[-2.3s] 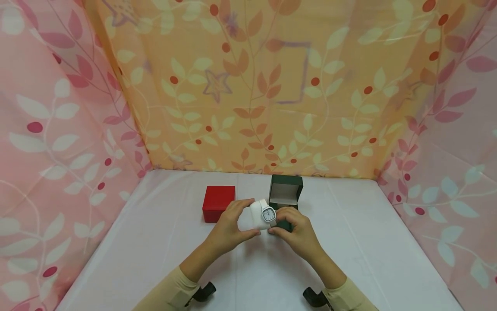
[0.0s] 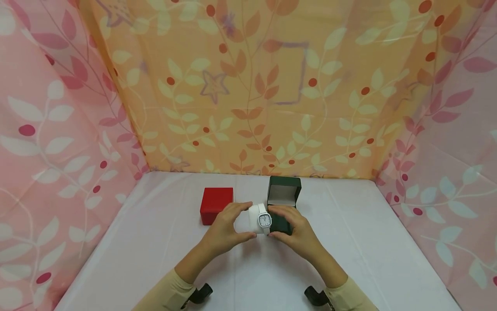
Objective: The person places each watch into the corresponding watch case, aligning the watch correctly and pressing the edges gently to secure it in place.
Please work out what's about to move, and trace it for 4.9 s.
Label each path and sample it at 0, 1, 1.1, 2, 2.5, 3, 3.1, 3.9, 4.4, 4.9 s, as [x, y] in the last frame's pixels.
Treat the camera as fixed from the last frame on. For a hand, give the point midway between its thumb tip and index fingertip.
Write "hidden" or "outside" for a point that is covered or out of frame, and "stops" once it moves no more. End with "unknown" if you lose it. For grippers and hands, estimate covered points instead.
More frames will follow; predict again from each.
left hand: [254, 221] [256, 225] stops

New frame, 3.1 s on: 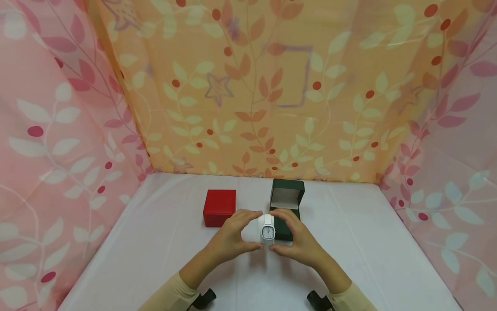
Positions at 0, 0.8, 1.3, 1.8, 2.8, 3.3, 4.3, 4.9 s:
white wristwatch on a white cushion: [267, 232] [266, 232] [266, 229] [265, 228] [267, 228] [266, 228] [270, 224] [280, 217]
left hand: [262, 232] [264, 233] [262, 230] [262, 229] [264, 231] [263, 230] [266, 227] [275, 218]
right hand: [269, 232] [268, 233] [268, 229] [266, 233] [266, 231] [265, 231] [275, 226] [285, 220]

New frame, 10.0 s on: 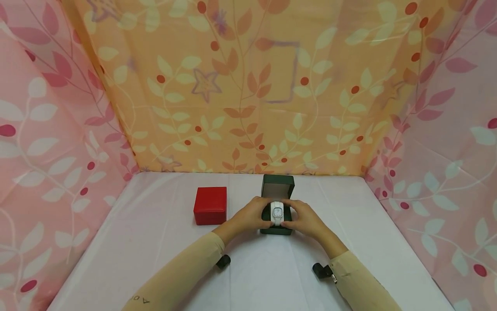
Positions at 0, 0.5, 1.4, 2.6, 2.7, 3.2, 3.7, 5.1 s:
left hand: [274, 214] [274, 215] [273, 215] [272, 215] [272, 215] [273, 215] [271, 213] [260, 194]
right hand: [280, 213] [280, 213] [280, 214] [280, 216] [280, 215] [280, 215] [282, 214] [294, 204]

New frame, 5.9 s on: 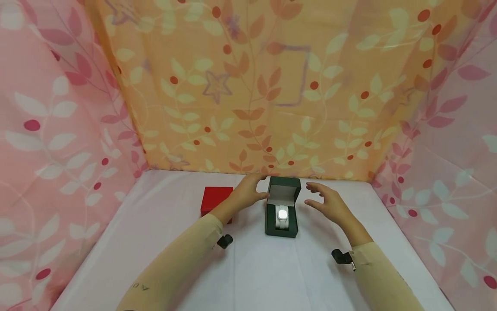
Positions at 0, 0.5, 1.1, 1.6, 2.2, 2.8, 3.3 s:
right hand: [306, 194] [303, 188] [298, 186] [298, 190] [300, 195] stops

